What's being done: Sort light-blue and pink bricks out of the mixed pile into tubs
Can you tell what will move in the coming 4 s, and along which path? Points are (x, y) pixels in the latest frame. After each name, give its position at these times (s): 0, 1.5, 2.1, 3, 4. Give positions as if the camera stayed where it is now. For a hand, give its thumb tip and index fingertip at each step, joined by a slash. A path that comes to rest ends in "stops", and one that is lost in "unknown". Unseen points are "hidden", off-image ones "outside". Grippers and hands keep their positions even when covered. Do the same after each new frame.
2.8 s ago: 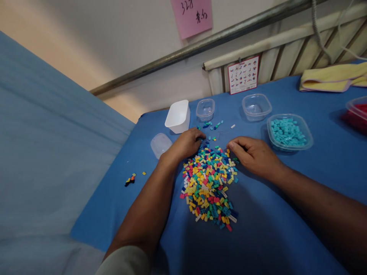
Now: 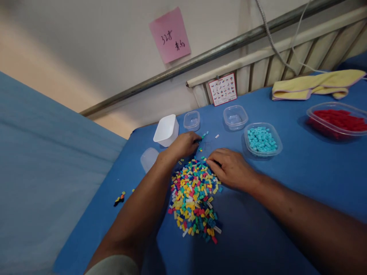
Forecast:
left hand: (196, 144)/(202, 140) (210, 123)/(217, 122) (206, 135)/(211, 134) (178, 146)/(184, 143) (165, 152)/(178, 147)
right hand: (209, 162)/(209, 166) (208, 162)/(208, 166) (208, 162)/(208, 165) (209, 163)/(211, 168) (183, 145)/(186, 139)

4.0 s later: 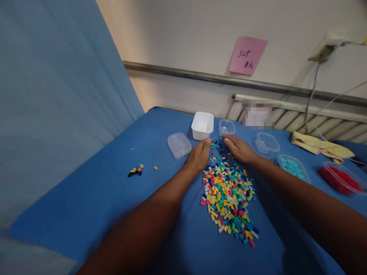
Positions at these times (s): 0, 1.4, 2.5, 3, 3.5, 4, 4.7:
clear tub of light-blue bricks: (294, 169) (294, 169) (292, 163) (297, 153) (314, 155) (314, 156) (300, 146)
pile of mixed colored bricks: (228, 192) (233, 204) (227, 186) (225, 179) stops
left hand: (209, 140)/(214, 142) (232, 194)/(238, 184) (269, 234)/(268, 202) unknown
right hand: (224, 142)/(219, 138) (250, 210)/(236, 184) (283, 168)/(299, 155) (291, 160)/(306, 152) (302, 163)/(310, 155) (307, 165)/(306, 163) (287, 153)/(291, 147)

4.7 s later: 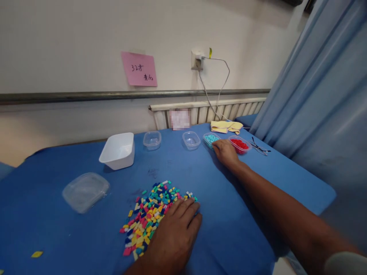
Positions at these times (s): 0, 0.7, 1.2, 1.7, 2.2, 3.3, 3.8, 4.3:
clear tub of red bricks: (240, 145) (234, 143) (222, 136) (230, 141) stops
empty clear plastic tub: (191, 140) (191, 140) (191, 140) (192, 147) (191, 157) (198, 164) stops
pile of mixed colored bricks: (155, 217) (155, 217) (155, 217) (155, 217) (159, 220) (175, 220) (176, 218) (177, 215)
left hand: (198, 224)/(202, 218) (195, 222)/(203, 217) (199, 224)/(203, 219) (204, 230)/(204, 224) (212, 241)/(206, 213) (188, 191)/(180, 178) (189, 208)/(181, 187) (182, 210)/(176, 188)
right hand: (210, 149)/(211, 142) (237, 149)/(238, 143) (220, 142)/(219, 138) (196, 155)/(193, 152) (198, 167)/(195, 158) (194, 195)/(192, 197) (196, 191)/(191, 192) (202, 173)/(200, 168)

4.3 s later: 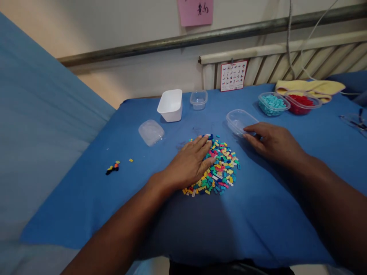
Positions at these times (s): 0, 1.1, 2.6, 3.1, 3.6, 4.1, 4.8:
empty clear plastic tub: (242, 124) (249, 127) stops
pile of mixed colored bricks: (211, 166) (203, 166) (201, 166) (199, 170) (199, 165) (196, 171) (201, 169)
left hand: (217, 162)/(213, 143) (193, 146)/(193, 135) (197, 149)/(193, 137) (177, 134)/(183, 130) (174, 132)/(184, 132) (177, 132)/(186, 134) unknown
right hand: (246, 136)/(244, 131) (217, 208)/(200, 178) (215, 196)/(203, 162) (212, 202)/(198, 170) (190, 208)/(176, 178) (221, 209)/(201, 177) (226, 194)/(213, 163)

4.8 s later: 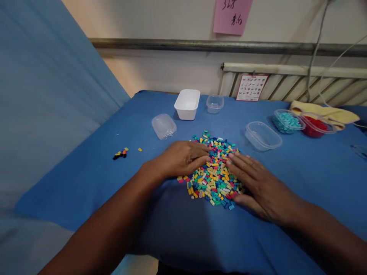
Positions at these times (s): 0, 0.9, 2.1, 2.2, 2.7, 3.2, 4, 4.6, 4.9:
pile of mixed colored bricks: (213, 170) (216, 164) (220, 169) (220, 169) (220, 169) (220, 169) (220, 169) (217, 167) (220, 166)
right hand: (233, 200)/(225, 166) (266, 154)/(262, 140) (275, 143)/(273, 136) (278, 142)/(275, 135) (268, 144)/(274, 130) (269, 144)/(274, 130) (268, 153)/(272, 132) (238, 207)/(223, 181) (253, 187)/(241, 174)

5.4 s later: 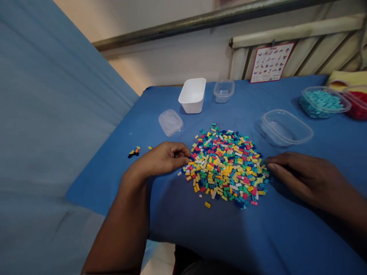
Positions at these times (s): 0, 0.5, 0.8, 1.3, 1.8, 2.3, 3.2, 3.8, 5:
small pink brick: hidden hidden hidden hidden hidden hidden (254, 173) (266, 166) (263, 170)
left hand: (191, 161)/(190, 159) (194, 159)/(188, 161) (192, 167)/(187, 166) (196, 169)/(193, 166) (202, 151)/(199, 152) (245, 173)/(243, 169) (257, 178)/(260, 169) (211, 140)/(209, 139) (195, 166)/(196, 170)
right hand: (271, 172)/(264, 167) (271, 172)/(264, 167) (266, 185)/(258, 181) (260, 201)/(252, 194) (255, 195)/(251, 187) (255, 184)/(256, 183) (254, 181)/(253, 175) (266, 173)/(261, 168) (263, 176)/(256, 170)

